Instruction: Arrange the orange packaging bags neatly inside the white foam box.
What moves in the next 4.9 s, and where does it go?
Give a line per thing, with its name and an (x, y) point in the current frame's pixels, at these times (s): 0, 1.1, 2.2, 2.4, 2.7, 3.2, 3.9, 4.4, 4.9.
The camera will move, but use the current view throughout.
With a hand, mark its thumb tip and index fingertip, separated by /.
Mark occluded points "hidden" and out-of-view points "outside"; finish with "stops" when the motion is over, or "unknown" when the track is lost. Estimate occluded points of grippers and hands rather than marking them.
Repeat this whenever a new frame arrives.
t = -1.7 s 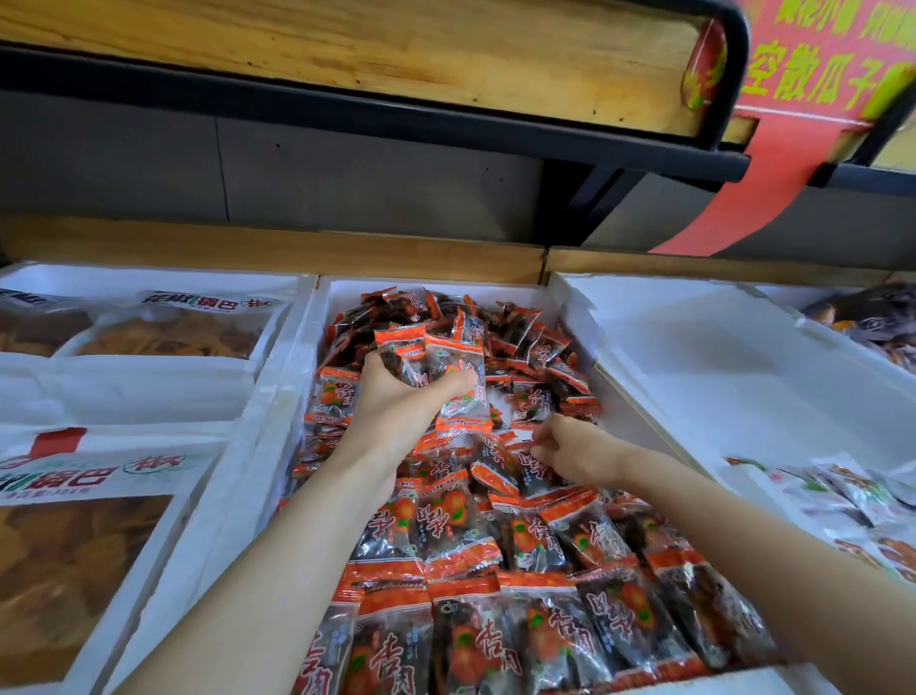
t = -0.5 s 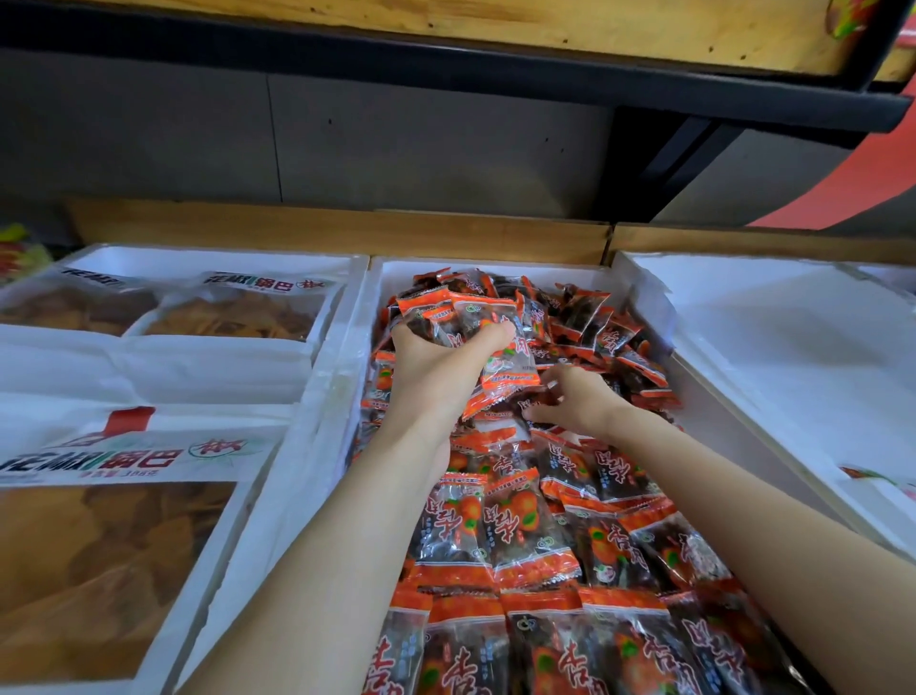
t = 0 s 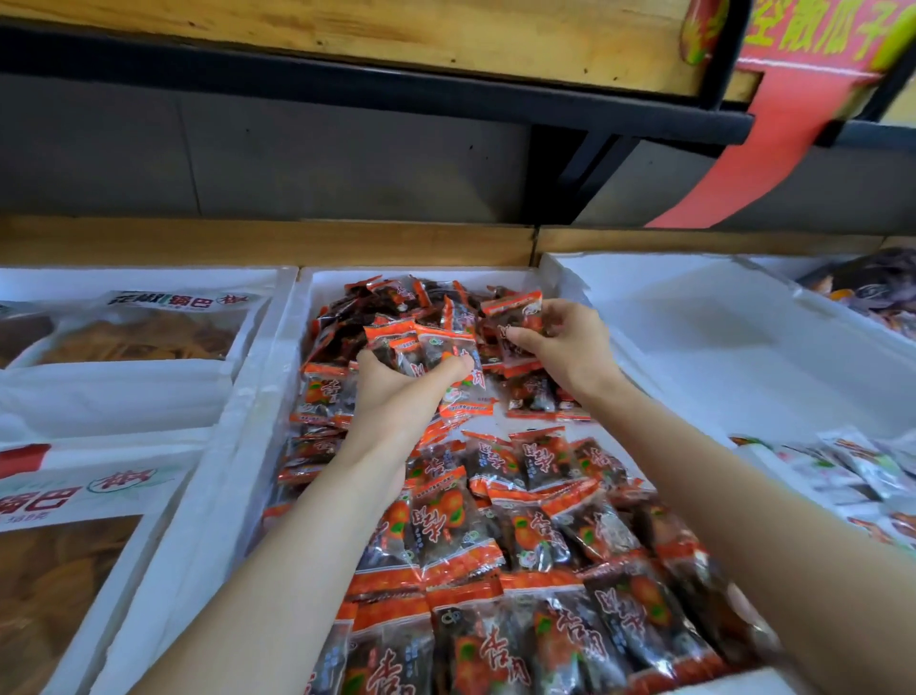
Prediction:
orange snack packet: (455, 373) (461, 399) (279, 358) (283, 354) (290, 359) (290, 357) (362, 373) (405, 349) (378, 437)
orange snack packet: (405, 358) hidden hidden hidden hidden hidden hidden (316, 347) (316, 354)
orange snack packet: (392, 342) (404, 368) (212, 307) (214, 306) (223, 307) (226, 312) (313, 346) (278, 320) (275, 324)
left hand: (476, 347)/(395, 333) (499, 376)/(450, 364) (294, 306)/(259, 298) (303, 298)/(261, 296) (309, 305)/(272, 302) (316, 307)/(277, 308) (362, 316)/(356, 345) (324, 318)/(312, 317) (318, 317)/(309, 315)
right hand: (506, 325)/(516, 328) (546, 365)/(541, 375) (325, 419)/(343, 420) (313, 424)/(348, 426) (302, 431)/(328, 438) (310, 397)/(315, 401) (340, 403)/(358, 396) (418, 352)/(421, 365) (394, 416)/(402, 396)

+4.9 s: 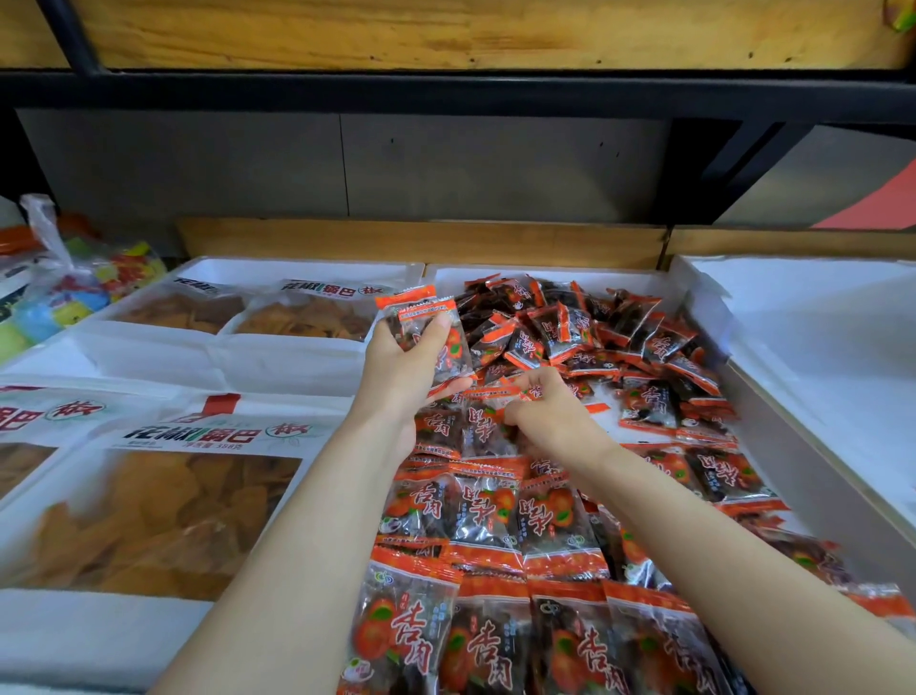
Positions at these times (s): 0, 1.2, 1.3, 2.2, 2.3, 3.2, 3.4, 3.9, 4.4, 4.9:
orange snack packet: (487, 424) (488, 443) stops
orange snack packet: (439, 341) (555, 420) (549, 442) (545, 451) stops
orange snack packet: (408, 312) (454, 345) (460, 348) (541, 368) (555, 369) (613, 456) stops
orange snack packet: hidden hidden hidden hidden hidden hidden (515, 393) (525, 363) (476, 329) (440, 347)
orange snack packet: hidden hidden hidden hidden hidden hidden hidden (578, 348) (528, 323) (468, 332)
left hand: (443, 308)/(435, 306) (476, 347)/(458, 328) (474, 350)/(460, 328) (530, 367)/(517, 360) (548, 379)/(528, 377) (534, 390)/(532, 372) (508, 401)/(495, 368) (519, 365)/(515, 364) (454, 287)/(480, 301) (440, 291)/(468, 307)
right hand: (502, 408)/(510, 390) (562, 397)/(567, 401) (549, 421)/(554, 424) (557, 355)/(559, 368) (572, 336)/(563, 355) (581, 389)/(574, 379) (569, 418)/(564, 392) (572, 355)/(584, 335) (517, 300)/(533, 283) (453, 319)/(462, 252)

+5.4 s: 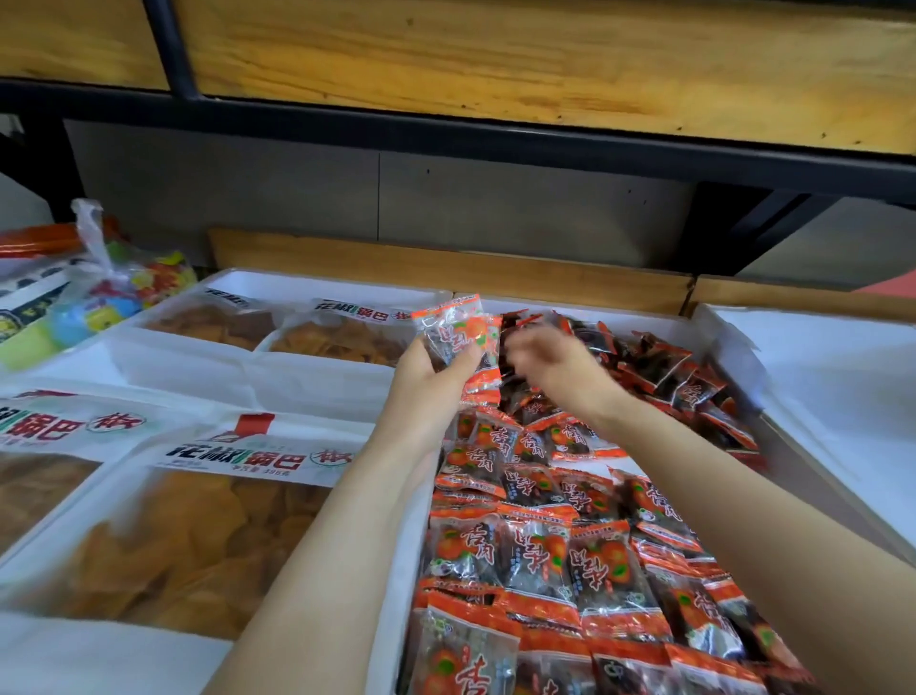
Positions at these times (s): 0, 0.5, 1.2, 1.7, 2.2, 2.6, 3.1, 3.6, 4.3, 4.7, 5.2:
orange snack packet: (482, 368) (474, 365) (474, 362) (459, 351) (454, 353) hidden hidden hidden hidden hidden hidden
orange snack packet: hidden (516, 396) (511, 360) (491, 349) (487, 350) (474, 370) hidden hidden hidden hidden hidden
orange snack packet: hidden hidden hidden (565, 383) (551, 394) (563, 341) (485, 354) (474, 350) (488, 358) (536, 382) (606, 402)
orange snack packet: hidden hidden hidden hidden hidden hidden hidden (544, 412) (576, 402) (610, 403) (697, 422)
left hand: (482, 341)/(473, 332) (475, 325)/(445, 324) (490, 335)/(489, 342) (503, 348)/(489, 347) (500, 346)/(483, 346) (499, 353)/(477, 371) (522, 333)/(483, 346) (498, 340)/(458, 345) (511, 350)/(477, 349) (558, 378)/(547, 371) (637, 406)/(595, 376)
right hand: (507, 371)/(500, 359) (495, 428)/(515, 416) (505, 345)/(509, 351) (548, 408)/(567, 370) (538, 406)/(551, 384) (559, 335)/(550, 327) (494, 394)/(502, 320) (546, 421)/(553, 395) (597, 403)/(595, 410) (617, 380)/(607, 385) (680, 404)/(668, 414)

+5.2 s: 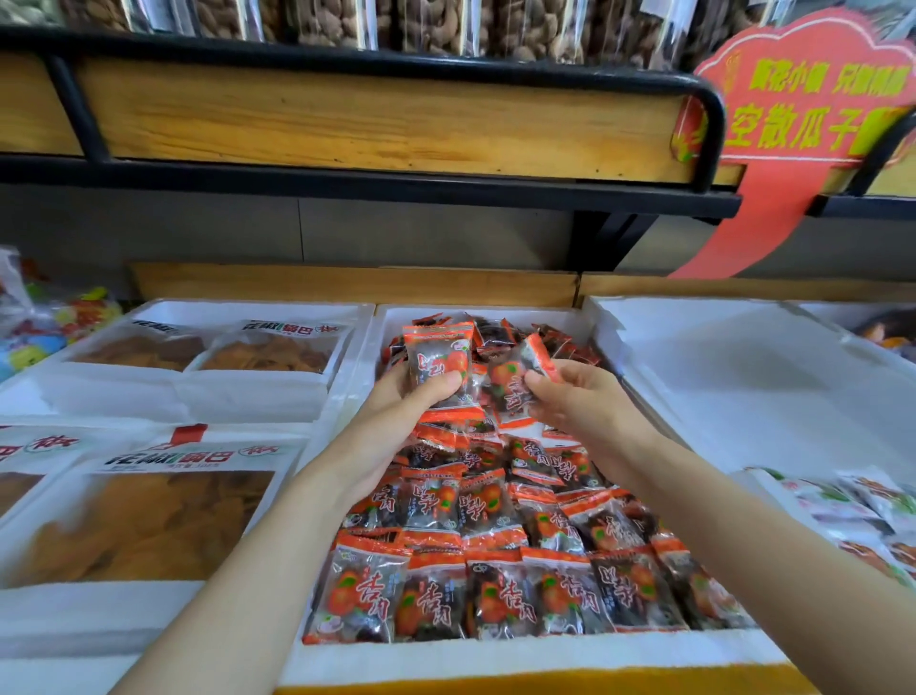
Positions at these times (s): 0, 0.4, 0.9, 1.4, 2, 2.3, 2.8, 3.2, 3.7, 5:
orange snack packet: hidden hidden hidden hidden hidden hidden hidden (400, 462) (474, 465) (533, 453)
orange snack packet: hidden hidden hidden (409, 480) (396, 469) (385, 460) (389, 467) (461, 475) (610, 450) (635, 582)
orange snack packet: (442, 370) (359, 368) (383, 424) (467, 485) (502, 500) (516, 514) (508, 583) (498, 586) stops
orange snack packet: (517, 380) (456, 564) (428, 593) stops
left hand: (473, 372)/(460, 358) (384, 376)/(374, 357) (424, 435)/(406, 415) (468, 491)/(440, 459) (411, 447)/(401, 437) (391, 447)/(389, 440) (399, 449)/(396, 441) (482, 475)/(439, 435) (550, 475)/(466, 405) (620, 457)/(587, 469)
right hand: (525, 372)/(518, 381) (449, 532)/(444, 532) (430, 511)/(428, 470) (459, 467)/(460, 488) (495, 484)/(507, 475) (504, 525)/(488, 470) (477, 560)/(471, 540) (491, 470)/(477, 435) (610, 437)/(620, 440) (659, 471)/(663, 458)

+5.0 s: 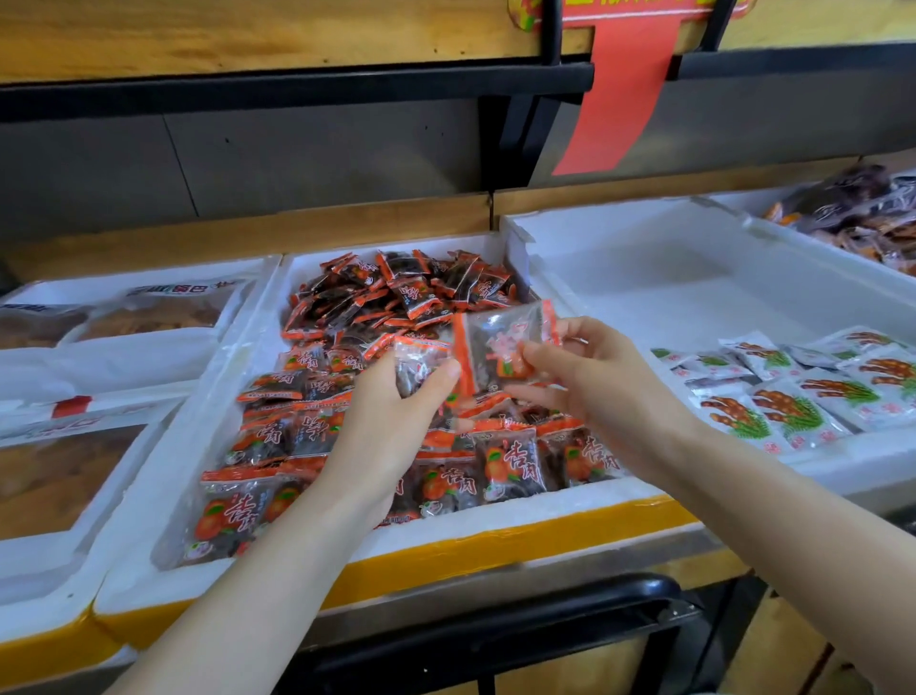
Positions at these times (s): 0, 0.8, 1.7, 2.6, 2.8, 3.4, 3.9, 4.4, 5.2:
orange snack packet: (422, 367) (452, 315) (432, 338) (385, 329) (429, 353) (447, 423) stops
orange snack packet: (507, 348) (544, 370) (537, 396) hidden hidden hidden hidden hidden hidden
orange snack packet: hidden hidden hidden hidden hidden hidden (388, 346) (359, 330) (278, 273)
left hand: (467, 344)/(453, 365) (472, 310)/(458, 329) (454, 323)/(454, 328) (385, 338)/(378, 341) (400, 402)/(404, 375) (400, 416)/(414, 379) (353, 343)/(362, 320) (361, 337)/(367, 320) (290, 262)/(289, 296)
right hand: (515, 354)/(522, 342) (536, 342)/(554, 347) (543, 391)/(553, 360) (405, 310)/(402, 319) (431, 320)/(425, 322) (421, 424)/(414, 401) (391, 347)/(391, 323) (364, 324)/(370, 319) (336, 317)/(330, 307)

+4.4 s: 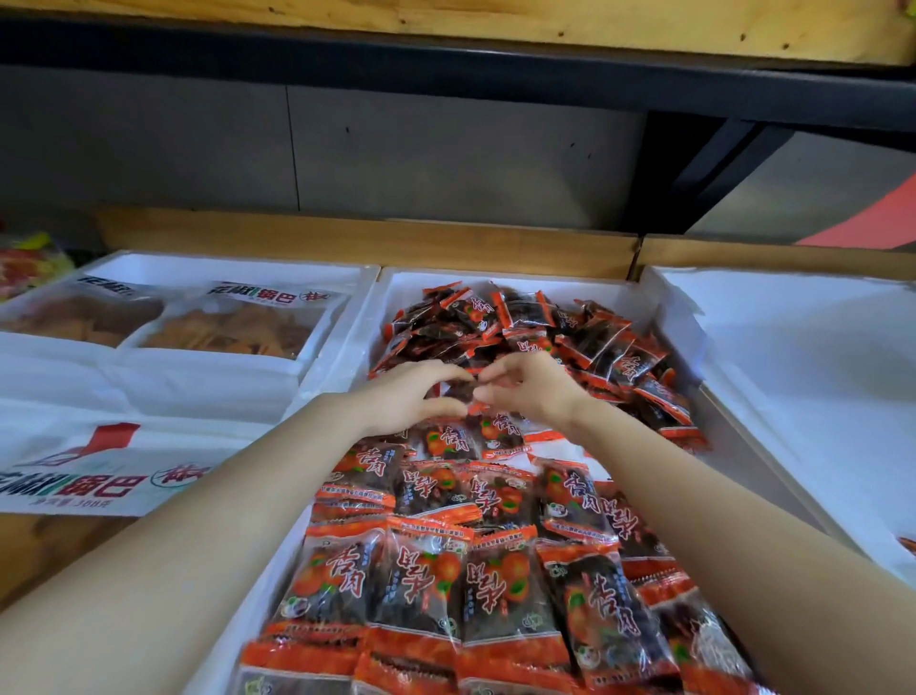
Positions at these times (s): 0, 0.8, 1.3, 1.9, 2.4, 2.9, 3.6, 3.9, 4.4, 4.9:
orange snack packet: (465, 390) (399, 323) (369, 342) (326, 317) (316, 317) (345, 338) (323, 325) (303, 317) (313, 341) (335, 337)
orange snack packet: hidden hidden hidden (402, 379) (398, 368) (390, 319) (306, 305) (274, 296) (284, 321) (341, 328)
orange snack packet: hidden hidden hidden hidden hidden hidden hidden (396, 357) (382, 335) (375, 354)
left hand: (466, 401)/(474, 376) (419, 313)/(404, 354) (381, 325)/(335, 366) (332, 300)/(340, 315) (322, 301)/(324, 322) (328, 310)/(358, 317) (333, 290)/(344, 295) (292, 277)/(296, 278) (302, 300)/(295, 317) (356, 298)/(359, 329)
right hand: (475, 388)/(481, 378) (448, 378)/(440, 361) (427, 453)/(438, 420) (398, 391)/(395, 360) (396, 372)/(397, 361) (384, 317)/(385, 284) (386, 326)/(374, 298) (399, 364)/(419, 342) (400, 330)/(390, 323) (367, 349)/(348, 337)

